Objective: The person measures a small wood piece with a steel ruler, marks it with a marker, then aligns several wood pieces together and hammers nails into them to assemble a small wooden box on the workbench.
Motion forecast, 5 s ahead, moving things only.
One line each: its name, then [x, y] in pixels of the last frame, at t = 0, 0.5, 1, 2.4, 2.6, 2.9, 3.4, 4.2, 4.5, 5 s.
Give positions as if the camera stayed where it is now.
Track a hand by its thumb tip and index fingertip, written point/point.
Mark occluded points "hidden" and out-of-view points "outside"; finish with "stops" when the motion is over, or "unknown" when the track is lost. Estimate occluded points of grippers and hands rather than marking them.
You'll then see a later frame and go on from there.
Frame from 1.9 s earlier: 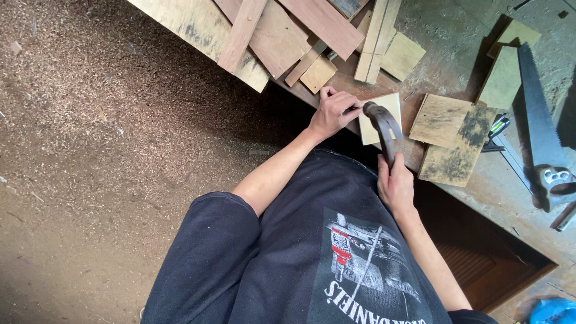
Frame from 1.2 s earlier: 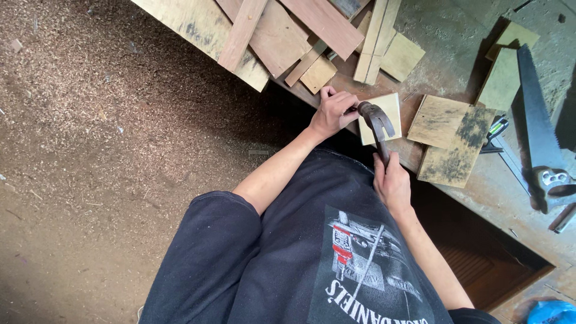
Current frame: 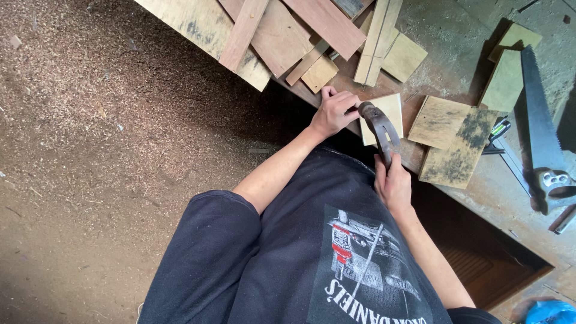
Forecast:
claw hammer: [383, 133] [390, 135] [381, 131] [386, 135] [385, 134] [400, 153] [390, 132] [412, 117] [389, 127] [393, 138]
left hand: [362, 111]/[355, 108] [362, 111]/[357, 108] [362, 111]/[359, 105] [363, 110]/[359, 108] [363, 110]/[359, 107] [364, 110]/[360, 108] [364, 109]/[359, 106] [366, 112]/[362, 110] [368, 115]/[365, 112] [372, 118]/[366, 116]
right hand: [377, 159]/[384, 155] [384, 162]/[390, 155] [378, 158]/[387, 157] [381, 158]/[390, 156] [382, 157]/[391, 156] [388, 159]/[392, 156] [383, 156]/[391, 154] [395, 174]/[400, 184] [387, 184]/[394, 199] [413, 190]/[408, 202]

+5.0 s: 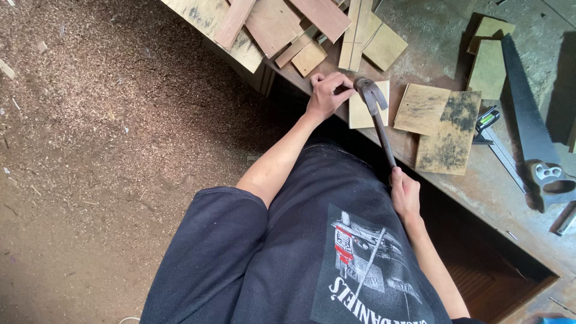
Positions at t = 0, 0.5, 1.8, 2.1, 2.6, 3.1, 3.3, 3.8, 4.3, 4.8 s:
claw hammer: [377, 117] [382, 117] [377, 116] [395, 115] [411, 116] [495, 90] [499, 88] [543, 77] [528, 74] [529, 75]
small pale wooden box: [368, 104] [368, 104] [368, 104] [370, 104] [376, 107] [441, 94] [471, 93] [494, 74] stops
black-stained wooden board: [449, 133] [449, 133] [449, 133] [449, 133] [449, 133] [453, 141] [463, 136] [480, 121] stops
combination square with steel ruler: [493, 140] [493, 140] [493, 140] [493, 140] [493, 140] [493, 140] [504, 139] [518, 131] stops
small steel nail: [354, 88] [357, 88] hidden hidden hidden hidden [374, 75] stops
left hand: [354, 92]/[349, 89] [356, 94]/[352, 91] [359, 99]/[353, 84] [364, 131]/[349, 72] [366, 136]/[368, 84] [439, 130]/[441, 65] [475, 132]/[484, 53] [417, 141]/[427, 105] [382, 114]/[375, 79] [321, 117]/[295, 92]
right hand: [397, 168]/[393, 185] [397, 169]/[393, 187] [394, 168]/[390, 188] [405, 169]/[395, 191] [410, 170]/[404, 187] [454, 151]/[460, 170] [463, 148]/[472, 164] [481, 133]/[486, 148] stops

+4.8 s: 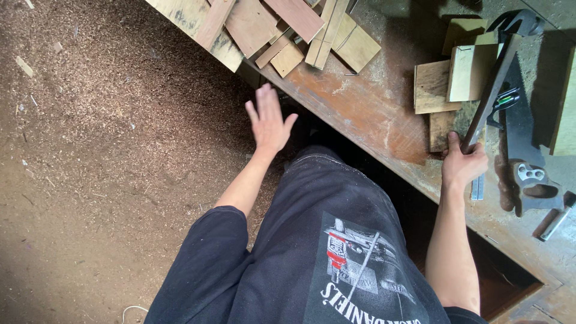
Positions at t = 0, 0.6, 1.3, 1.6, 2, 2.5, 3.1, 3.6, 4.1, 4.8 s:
claw hammer: [498, 74] [496, 75] [494, 81] [492, 82] [494, 91] [473, 96] [442, 104] [432, 151] [394, 133] [362, 120]
small pale wooden box: [471, 73] [471, 73] [471, 73] [471, 73] [471, 73] [471, 73] [471, 73] [462, 72] [367, 104] [372, 101]
left hand: [295, 114]/[269, 89] [349, 150]/[363, 125] [329, 175]/[347, 173] [292, 115]/[292, 110] [353, 179]/[365, 189] [341, 91]/[335, 86] [430, 62]/[435, 29] [473, 42]/[474, 27] [357, 88]/[359, 74] [346, 91]/[345, 80]
right hand: [452, 133]/[457, 146] [451, 133]/[456, 146] [453, 136]/[458, 144] [451, 133]/[456, 141] [450, 134]/[452, 153] [426, 148]/[420, 167] [381, 148]/[377, 161] [376, 180]/[368, 193] [370, 181]/[369, 195] [372, 174]/[369, 192]

